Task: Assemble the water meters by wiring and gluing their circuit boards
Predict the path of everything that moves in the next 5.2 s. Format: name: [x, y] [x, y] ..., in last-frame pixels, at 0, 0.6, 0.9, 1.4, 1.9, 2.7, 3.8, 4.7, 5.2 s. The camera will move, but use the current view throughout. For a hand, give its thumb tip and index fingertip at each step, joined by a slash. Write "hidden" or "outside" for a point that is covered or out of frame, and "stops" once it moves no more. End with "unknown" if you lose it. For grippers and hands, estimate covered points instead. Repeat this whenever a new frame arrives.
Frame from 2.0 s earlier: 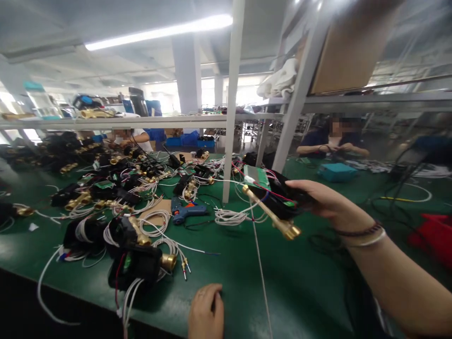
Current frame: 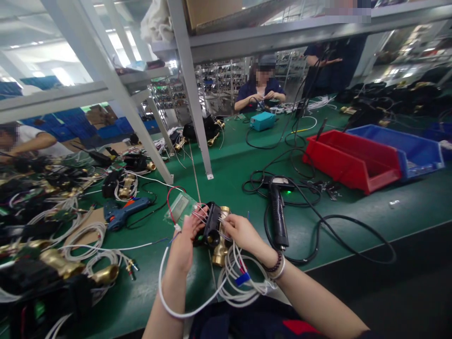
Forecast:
water meter with black housing and brass pipe: [213, 229] [203, 232] [198, 236] [192, 241] [200, 243] [265, 245] [210, 258] [215, 256] [213, 256]
left hand: [191, 215]/[202, 209] [196, 222]/[178, 203] [179, 230]/[157, 204] [174, 238]/[145, 218] [174, 241]/[153, 222] [205, 272]/[208, 239] [191, 221]/[202, 221] [215, 282]/[198, 248] [210, 282]/[197, 249]
right hand: [223, 224]/[223, 232] [241, 210]/[233, 206] [228, 219]/[223, 217] [233, 227]/[227, 215] [219, 256]/[207, 229] unknown

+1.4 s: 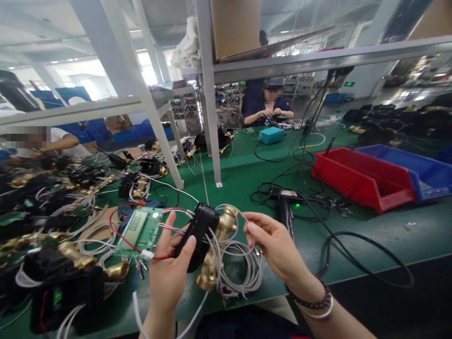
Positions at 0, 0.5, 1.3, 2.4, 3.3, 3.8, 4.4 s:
water meter with black housing and brass pipe: [208, 240] [214, 243] [278, 248] [218, 264] [223, 262] [222, 261] [226, 264]
left hand: [192, 236]/[164, 215] [193, 237]/[171, 221] [219, 270]/[222, 240] [200, 225]/[211, 226] [222, 289]/[206, 253] [217, 289]/[206, 253] [222, 296]/[205, 253]
right hand: [247, 229]/[241, 219] [233, 256]/[220, 231] unknown

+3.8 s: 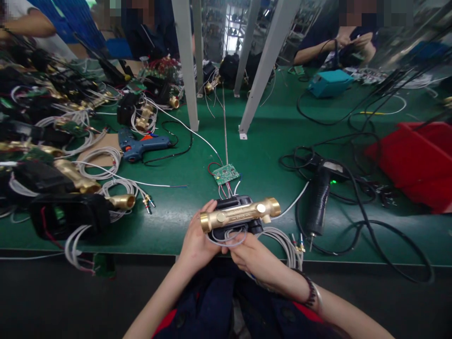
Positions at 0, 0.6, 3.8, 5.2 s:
left hand: [224, 236]/[218, 205] [229, 244]/[217, 205] unknown
right hand: [225, 236]/[227, 252] [233, 251]/[234, 264] [343, 224]/[335, 195] [376, 191]/[358, 190]

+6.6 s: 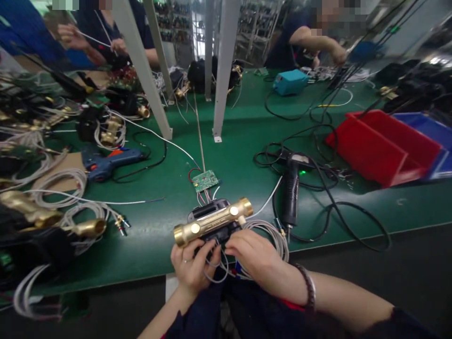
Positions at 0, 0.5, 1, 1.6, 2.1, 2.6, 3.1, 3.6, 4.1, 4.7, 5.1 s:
black electric screwdriver: [291, 191] [291, 191] [291, 191] [381, 221] [293, 240] [257, 239] [288, 181] [278, 188] stops
left hand: [215, 244]/[213, 242] [212, 242]/[211, 241] [213, 240]/[213, 241] [214, 243]/[214, 243] [214, 247]/[215, 245] [213, 248]/[214, 245] [190, 267]/[203, 258] unknown
right hand: [229, 251]/[225, 252] [219, 244]/[216, 239] [280, 201]/[273, 192] [395, 200]/[407, 170] [241, 241]/[256, 215] [214, 239]/[220, 228] [271, 182]/[269, 165] [336, 170]/[329, 169] [352, 179]/[351, 183] [216, 247]/[210, 247] [213, 248]/[207, 244]

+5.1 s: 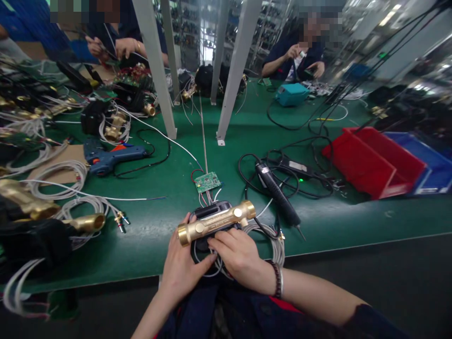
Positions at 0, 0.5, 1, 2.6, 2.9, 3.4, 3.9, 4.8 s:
black electric screwdriver: [278, 194] [272, 186] [323, 221] [262, 248] [255, 248] [250, 247] [239, 255] hidden
left hand: [209, 249]/[196, 218] [206, 245]/[196, 218] [204, 242]/[196, 217] [206, 244]/[199, 218] [206, 244]/[198, 219] [207, 245]/[198, 219] [207, 245]/[200, 218] [194, 246]/[191, 228]
right hand: [215, 248]/[208, 244] [269, 196]/[277, 179] [359, 234]/[308, 196] [247, 257]/[246, 230] [242, 267]/[245, 237] [236, 266]/[240, 239] [216, 270]/[214, 253] unknown

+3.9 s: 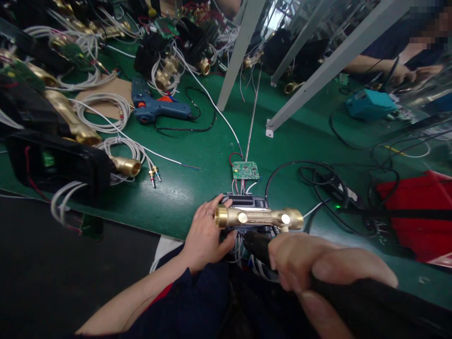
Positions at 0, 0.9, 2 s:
water meter with black housing and brass pipe: [254, 218] [247, 215] [220, 170]
black electric screwdriver: [346, 287] hidden [378, 232]
left hand: [229, 230]/[230, 202] [219, 227]/[216, 207] [197, 177]/[197, 175]

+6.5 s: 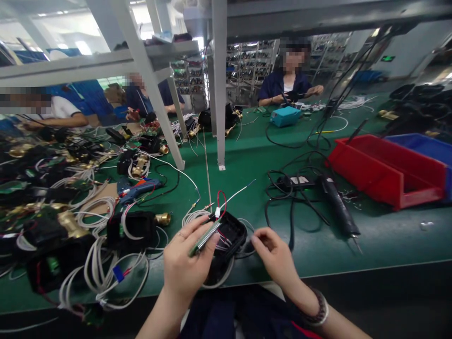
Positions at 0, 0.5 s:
left hand: [211, 233]/[213, 225] [224, 258]/[219, 237]
right hand: [246, 239]/[247, 242] [233, 252]/[231, 224]

